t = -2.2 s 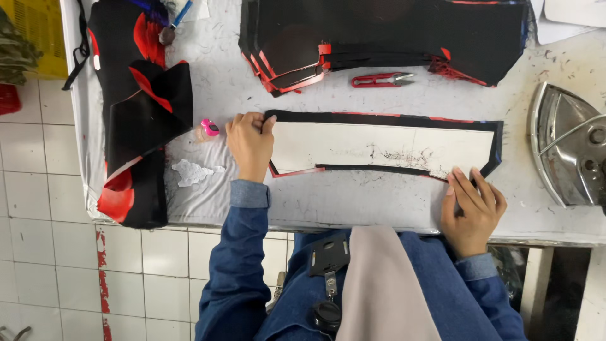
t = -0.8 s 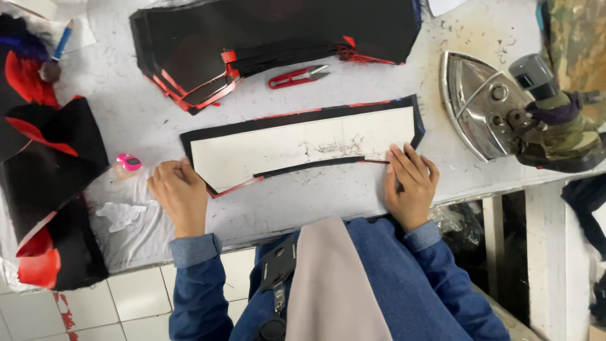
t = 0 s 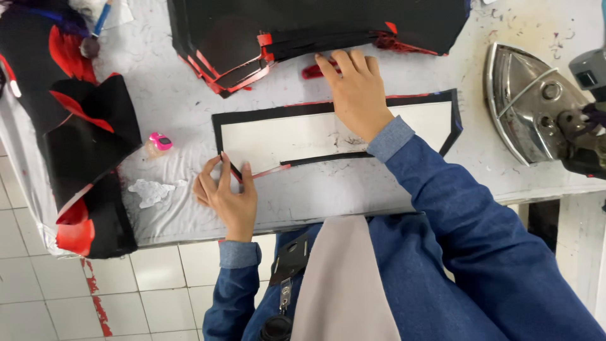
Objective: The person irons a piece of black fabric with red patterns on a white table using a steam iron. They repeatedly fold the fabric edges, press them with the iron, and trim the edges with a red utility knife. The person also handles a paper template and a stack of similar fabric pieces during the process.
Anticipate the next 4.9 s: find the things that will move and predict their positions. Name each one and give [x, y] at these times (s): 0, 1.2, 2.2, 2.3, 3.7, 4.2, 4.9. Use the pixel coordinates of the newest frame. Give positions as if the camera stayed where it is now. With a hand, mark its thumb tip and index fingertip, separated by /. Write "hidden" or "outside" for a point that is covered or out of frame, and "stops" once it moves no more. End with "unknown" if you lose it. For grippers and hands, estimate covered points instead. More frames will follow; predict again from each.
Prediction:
red thread snips: [317, 71] [428, 153] [330, 190] [321, 185] [386, 175] [420, 193] [392, 170]
white paper template: [329, 134] [344, 131] [342, 131] [341, 131] [348, 130] stops
black fabric piece with red pattern: [327, 107] [342, 104] [341, 104] [339, 104] [347, 103] stops
left hand: [246, 165]/[229, 157] [250, 162]/[234, 154] [247, 162]/[228, 159] [245, 162]/[226, 159] [270, 158]/[258, 146] [396, 166]/[398, 137] [390, 164]/[404, 143]
right hand: [341, 79]/[320, 56] [424, 160]/[441, 146] [346, 179]/[333, 164] [344, 175]/[328, 160] [374, 179]/[373, 173] [439, 180]/[406, 184] [403, 162]/[389, 182]

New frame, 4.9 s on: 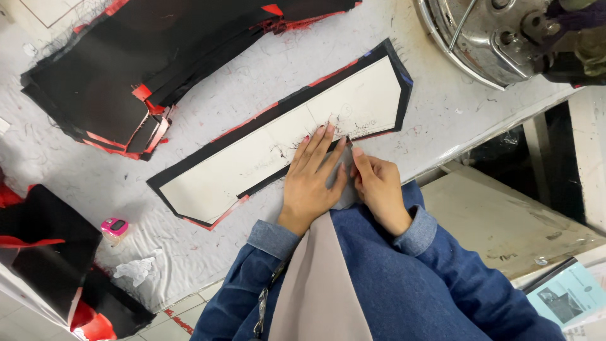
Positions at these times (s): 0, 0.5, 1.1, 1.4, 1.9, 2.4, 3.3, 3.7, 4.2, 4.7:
red thread snips: [353, 157] [358, 164] [314, 195] [269, 213] [263, 201] [263, 201] [275, 117] [242, 92] stops
white paper template: [286, 139] [286, 140] [290, 136] [285, 140] [282, 142] [279, 144] [276, 146] [283, 138] [273, 146] [272, 144]
black fabric piece with red pattern: [274, 112] [274, 113] [276, 114] [270, 117] [268, 118] [265, 120] [256, 128] [272, 114] [266, 119] [265, 121]
left hand: [342, 162]/[345, 138] [341, 161]/[346, 139] [239, 223]/[229, 208] [237, 225]/[230, 205] [238, 223]/[231, 204] [236, 224]/[228, 205] [238, 224]/[235, 206] [239, 204]/[233, 197] [331, 148]/[325, 147] [328, 145]/[323, 148]
right hand: [358, 148]/[352, 175] [362, 156]/[354, 183] [313, 189]/[306, 211] [264, 210]/[268, 237] [257, 207]/[260, 234] [257, 206]/[261, 232] [275, 164]/[290, 133] [357, 140]/[354, 135] [345, 138]/[352, 137] [373, 100]/[386, 77]

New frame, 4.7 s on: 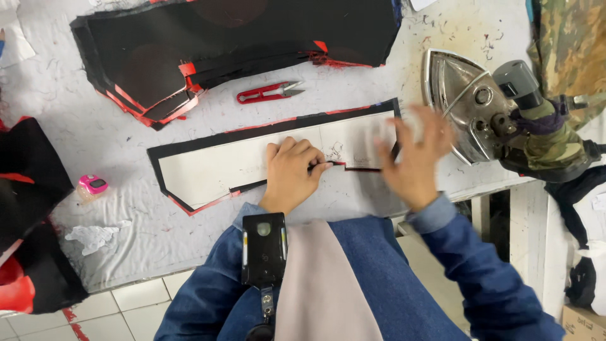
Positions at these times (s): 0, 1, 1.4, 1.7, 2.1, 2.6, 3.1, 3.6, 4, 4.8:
steam iron with camouflage-wrapped handle: [507, 118] [398, 185] [398, 182] [412, 177] [381, 195] [362, 193] [335, 195] [324, 199] [290, 206] [345, 192]
white paper template: [275, 150] [279, 153] [283, 150] [285, 150] [284, 148] [286, 147] [288, 145] stops
left hand: [326, 164]/[320, 166] [309, 162]/[305, 163] [289, 174]/[285, 174] [286, 171]/[284, 170] [288, 169]/[284, 167] [261, 182]/[257, 181] [247, 181]/[246, 177] [239, 185]/[236, 186] [228, 180]/[222, 177] [241, 191]/[195, 171]
right hand: [375, 136]/[391, 121] [352, 213]/[361, 181] [357, 202]/[369, 179] [395, 182]/[406, 164] [343, 223]/[350, 197] [320, 217]/[330, 191] [296, 220]/[306, 195] [296, 215]/[307, 189] [261, 229]/[271, 203] [320, 217]/[336, 187]

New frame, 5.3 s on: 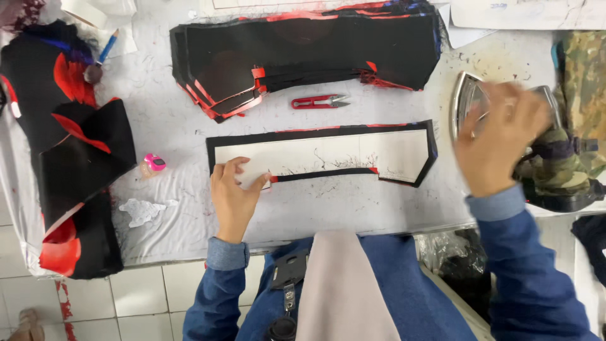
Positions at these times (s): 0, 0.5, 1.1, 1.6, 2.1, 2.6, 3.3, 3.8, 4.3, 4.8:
white paper template: [322, 154] [303, 161] [349, 218] stops
black fabric piece with red pattern: [321, 133] [301, 144] [325, 169] [319, 78] [310, 49] stops
black fabric piece with red pattern: [87, 152] [87, 152] [87, 152] [87, 152] [87, 152] [87, 152] [77, 150] [330, 170] [339, 177] [339, 151]
left hand: [268, 175]/[250, 162] [233, 199]/[211, 183] [251, 159]/[238, 162] [182, 70]/[166, 72] [220, 153]/[213, 145] [152, 224]/[140, 216] [27, 198]/[27, 205] [241, 214]/[229, 200] [249, 184]/[242, 191] [237, 153]/[229, 157]
right hand: [483, 104]/[483, 86] [364, 140]/[369, 139] [392, 171]/[410, 153] [427, 62]/[438, 56] [303, 74]/[293, 52] [157, 158]/[156, 151] [115, 102]/[122, 102] [399, 175]/[409, 170] [423, 153]/[429, 160] [435, 144]/[438, 157]

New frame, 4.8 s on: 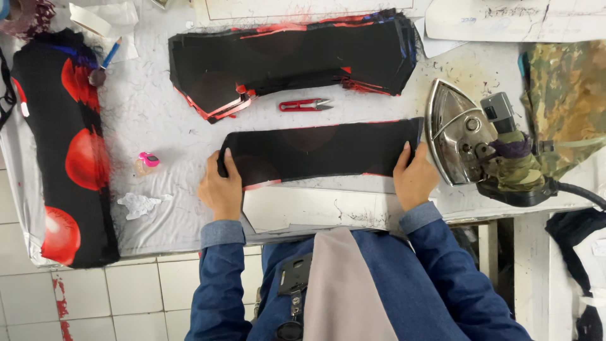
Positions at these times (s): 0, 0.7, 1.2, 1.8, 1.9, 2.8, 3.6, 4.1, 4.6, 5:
white paper template: [322, 208] [322, 208] [322, 208] [323, 208] [329, 213] [315, 154] stops
black fabric piece with red pattern: [322, 151] [319, 150] [319, 151] [319, 153] [319, 153] [316, 132] stops
left hand: [227, 152]/[220, 155] [219, 155]/[215, 154] [213, 185]/[209, 179] [265, 213]/[248, 223] [269, 223]/[254, 233] [236, 166]/[231, 179] [232, 162]/[228, 176] [219, 161]/[215, 165] [223, 161]/[219, 161] [223, 162]/[220, 162]
right hand: [410, 144]/[413, 156] [408, 161]/[421, 146] [371, 183]/[367, 170] [333, 212]/[336, 198] [334, 211]/[328, 199] [333, 140]/[345, 136] [378, 180]/[381, 160] stops

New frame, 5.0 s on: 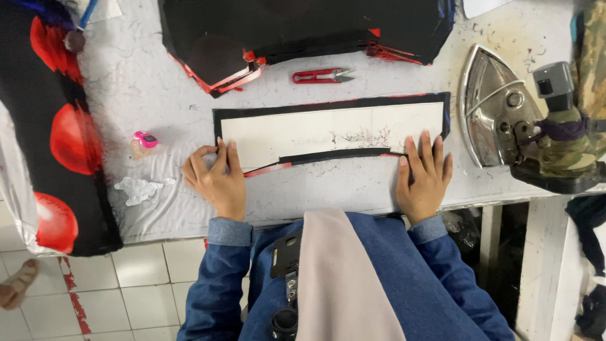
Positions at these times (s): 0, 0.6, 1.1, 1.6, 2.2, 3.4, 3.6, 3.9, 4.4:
left hand: [229, 142]/[226, 142] [247, 167]/[230, 172] [242, 176]/[236, 186] [219, 142]/[223, 138] [219, 117]/[212, 122] [270, 160]/[261, 136] stops
right hand: [402, 160]/[408, 138] [402, 162]/[408, 141] [402, 162]/[409, 141] [404, 162]/[410, 141] [403, 161]/[409, 141] [402, 162]/[400, 148] [401, 163]/[401, 148] [401, 164]/[400, 149] [411, 163]/[415, 146]

